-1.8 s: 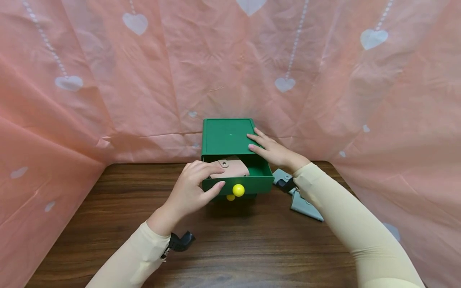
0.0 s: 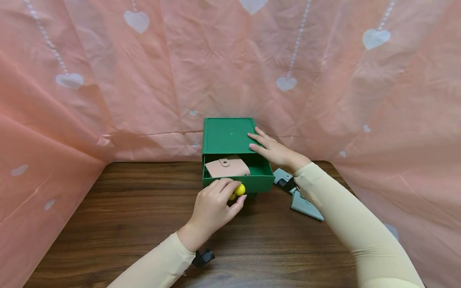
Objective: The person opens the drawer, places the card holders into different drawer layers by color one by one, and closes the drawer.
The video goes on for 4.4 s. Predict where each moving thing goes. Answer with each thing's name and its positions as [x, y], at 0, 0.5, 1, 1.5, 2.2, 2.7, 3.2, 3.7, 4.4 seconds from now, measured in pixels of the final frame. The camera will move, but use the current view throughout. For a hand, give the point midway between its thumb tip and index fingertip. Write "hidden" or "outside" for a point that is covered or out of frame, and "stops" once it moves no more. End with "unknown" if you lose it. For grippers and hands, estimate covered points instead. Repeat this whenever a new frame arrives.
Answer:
green drawer with yellow knob: [238, 180] [239, 178] [238, 175] [238, 171] [237, 166] [237, 163] stops
left hand: [246, 191] [245, 189] [245, 186] [244, 182] [244, 175] [243, 171] [242, 167] stops

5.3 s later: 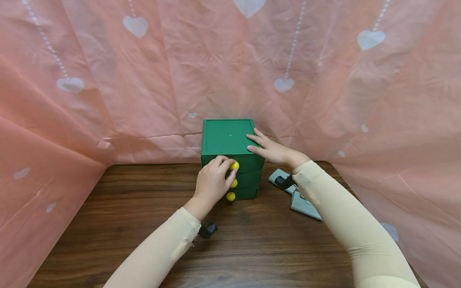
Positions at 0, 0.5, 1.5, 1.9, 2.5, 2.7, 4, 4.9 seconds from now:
left hand: [240, 166] [236, 164] [222, 143] [224, 140] [225, 139] [226, 141] stops

